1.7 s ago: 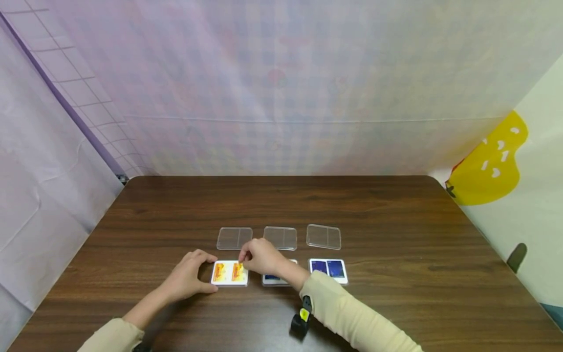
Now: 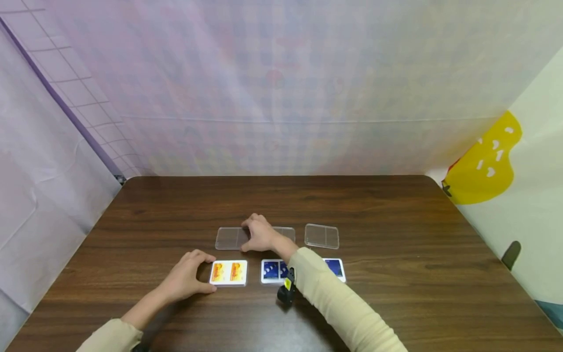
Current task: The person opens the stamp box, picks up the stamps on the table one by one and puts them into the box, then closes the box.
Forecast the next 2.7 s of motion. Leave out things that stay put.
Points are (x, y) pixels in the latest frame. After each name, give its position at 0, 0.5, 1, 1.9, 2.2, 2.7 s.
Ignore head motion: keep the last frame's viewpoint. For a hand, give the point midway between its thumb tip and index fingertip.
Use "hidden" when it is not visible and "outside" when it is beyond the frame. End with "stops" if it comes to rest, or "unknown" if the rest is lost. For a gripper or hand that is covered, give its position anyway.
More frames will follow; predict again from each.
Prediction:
clear plastic lid: (233, 239) (235, 240) (230, 266) (228, 273) stops
right hand: (251, 235) (254, 238) (250, 261) (247, 270) (247, 272) (246, 260)

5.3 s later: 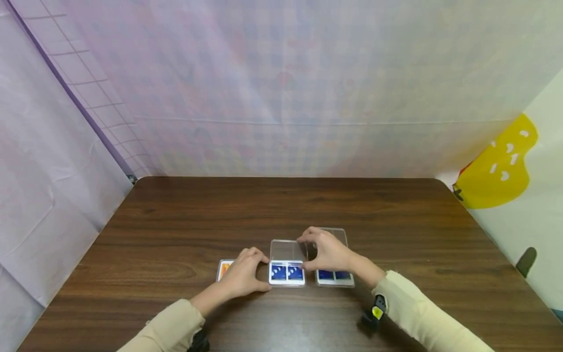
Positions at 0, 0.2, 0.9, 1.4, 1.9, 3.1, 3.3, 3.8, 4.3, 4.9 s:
clear plastic lid: (289, 253) (289, 264) (287, 271) (287, 272) (286, 273) (275, 266) stops
clear plastic lid: (334, 236) (334, 236) (334, 236) (334, 236) (334, 236) (334, 236) (334, 236) (331, 239) (330, 240) (334, 248)
left hand: (278, 272) (278, 272) (278, 271) (278, 271) (279, 272) (301, 262) (311, 263) (324, 268) stops
right hand: (306, 252) (306, 261) (304, 270) (304, 272) (303, 272) (336, 241) (343, 237) (345, 237) (346, 238) (350, 246)

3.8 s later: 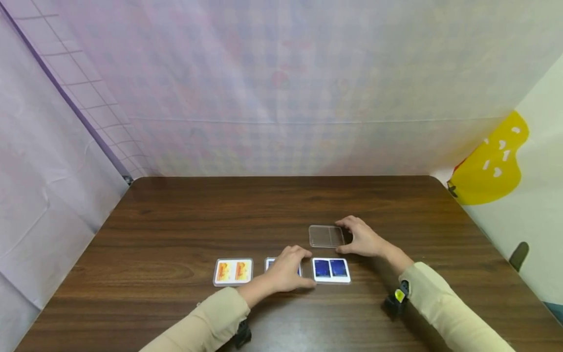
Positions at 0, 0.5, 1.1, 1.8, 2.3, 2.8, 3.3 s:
clear plastic lid: (326, 237) (327, 237) (330, 245) (333, 267) stops
right hand: (342, 235) (342, 235) (346, 244) (351, 265) (348, 269) stops

